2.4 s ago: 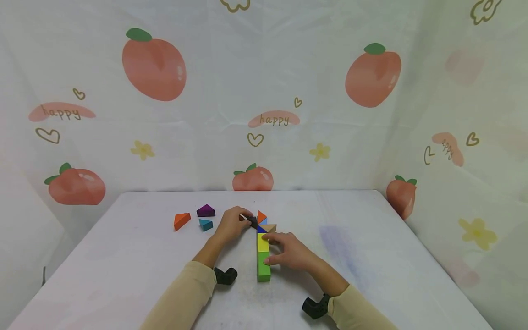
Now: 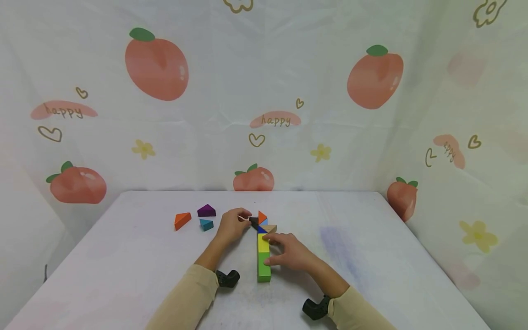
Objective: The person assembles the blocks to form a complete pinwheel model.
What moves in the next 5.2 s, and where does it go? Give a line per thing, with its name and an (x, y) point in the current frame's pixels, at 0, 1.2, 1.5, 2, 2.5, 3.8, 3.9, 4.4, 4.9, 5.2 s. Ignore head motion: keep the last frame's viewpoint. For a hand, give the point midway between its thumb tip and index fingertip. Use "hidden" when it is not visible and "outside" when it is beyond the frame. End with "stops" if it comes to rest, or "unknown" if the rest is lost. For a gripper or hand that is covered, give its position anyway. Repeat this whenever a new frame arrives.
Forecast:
purple triangular block: (207, 211) (207, 211) (207, 211) (207, 211) (207, 211) (210, 203) (212, 202) (220, 202) (231, 207) (235, 213)
left hand: (248, 220) (230, 204) (223, 202) (215, 202) (209, 208) (208, 203) (210, 202) (220, 202) (231, 207) (235, 213)

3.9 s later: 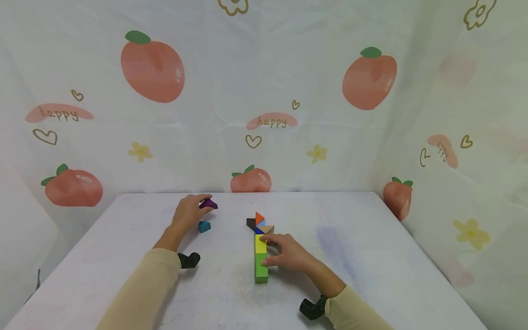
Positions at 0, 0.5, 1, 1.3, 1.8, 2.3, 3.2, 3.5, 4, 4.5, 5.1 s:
purple triangular block: (209, 204) (217, 203) (228, 208) (232, 214) (236, 223) (238, 224) (245, 224) stops
left hand: (207, 203) (217, 203) (228, 208) (232, 214) (237, 224) (239, 225) (243, 222) stops

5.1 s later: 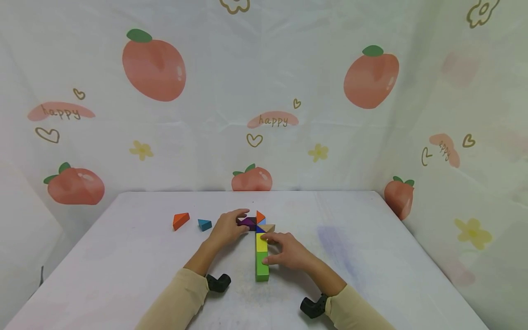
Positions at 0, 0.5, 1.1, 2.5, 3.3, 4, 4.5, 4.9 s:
teal triangular block: (205, 225) (205, 225) (205, 225) (205, 225) (205, 225) (213, 223) (220, 222) (224, 224)
left hand: (246, 220) (245, 215) (234, 210) (203, 216) (203, 225) (211, 223) (219, 223) (224, 224)

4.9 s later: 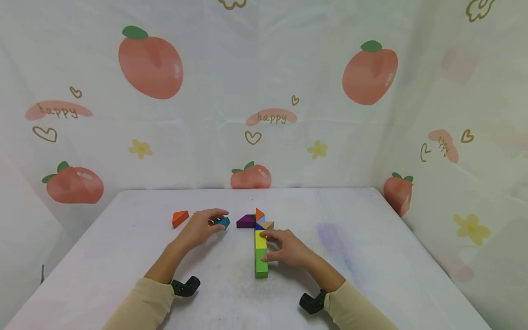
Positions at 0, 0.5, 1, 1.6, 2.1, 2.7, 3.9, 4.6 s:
teal triangular block: (223, 222) (228, 225) (232, 229) (238, 233) (241, 234) (243, 236) (246, 231) (249, 228)
left hand: (223, 222) (230, 226) (236, 233) (241, 236) stops

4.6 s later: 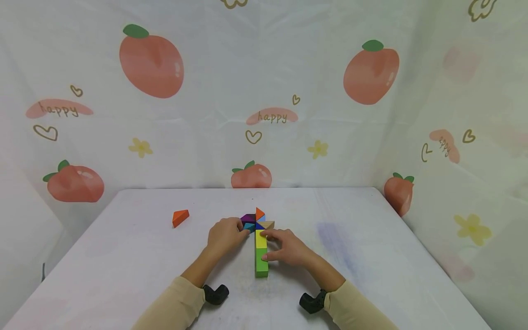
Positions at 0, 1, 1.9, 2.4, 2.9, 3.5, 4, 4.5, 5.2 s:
left hand: (243, 236) (244, 235) (236, 227) (226, 216) (206, 205) (193, 208) (183, 215) stops

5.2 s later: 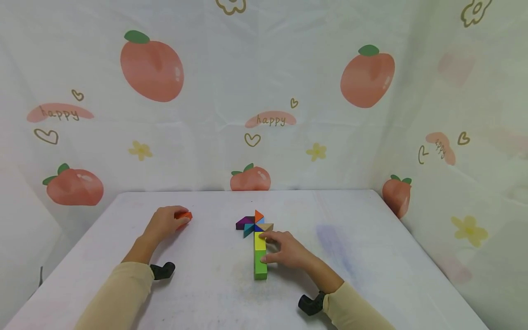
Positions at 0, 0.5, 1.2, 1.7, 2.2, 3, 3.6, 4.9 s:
orange triangular block: (185, 215) (194, 214) (204, 214) (214, 217) (223, 224) (235, 235) (236, 241) (235, 245)
left hand: (183, 218) (192, 215) (203, 215) (215, 219) (225, 226) (238, 239) (239, 246) (229, 250)

